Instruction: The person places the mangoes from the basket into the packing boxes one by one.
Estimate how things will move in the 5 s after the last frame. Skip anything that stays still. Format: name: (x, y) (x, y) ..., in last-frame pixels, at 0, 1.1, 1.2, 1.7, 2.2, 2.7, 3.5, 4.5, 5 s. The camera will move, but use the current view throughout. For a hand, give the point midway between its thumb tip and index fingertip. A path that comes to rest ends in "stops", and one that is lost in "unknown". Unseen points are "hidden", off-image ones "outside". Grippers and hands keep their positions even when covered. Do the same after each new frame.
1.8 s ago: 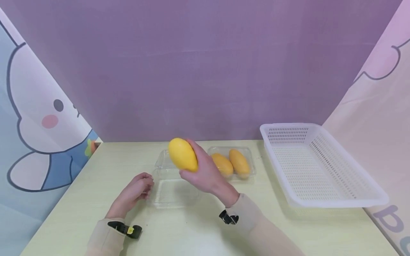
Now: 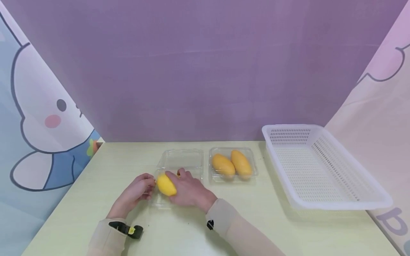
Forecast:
right hand: (166, 185) (176, 179) (181, 173) (190, 168) (190, 176) (191, 166) (198, 150) (202, 149) (201, 155)

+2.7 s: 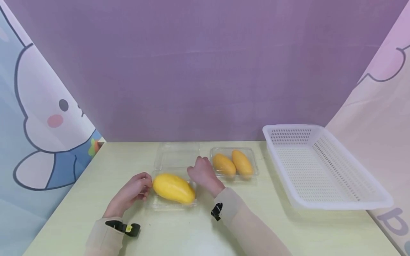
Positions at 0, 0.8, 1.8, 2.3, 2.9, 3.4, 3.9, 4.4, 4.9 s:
left hand: (150, 184) (152, 184) (156, 179) (156, 179) (154, 180) (151, 174) (155, 177) stops
right hand: (192, 166) (199, 150) (203, 149) (202, 155) (202, 166) (203, 175) (202, 183) stops

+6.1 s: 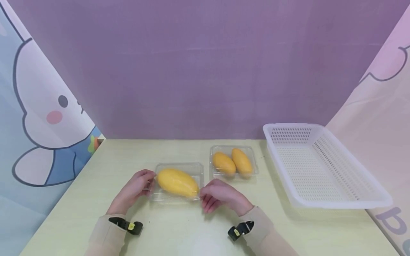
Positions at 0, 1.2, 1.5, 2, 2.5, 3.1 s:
large yellow mango: (177, 183) (177, 183) (177, 181) (179, 177) (179, 174) (179, 172)
clear plastic clamshell box: (177, 183) (178, 182) (177, 181) (178, 177) (178, 175) (179, 173)
right hand: (198, 200) (199, 200) (197, 199) (197, 193) (197, 190) (198, 188)

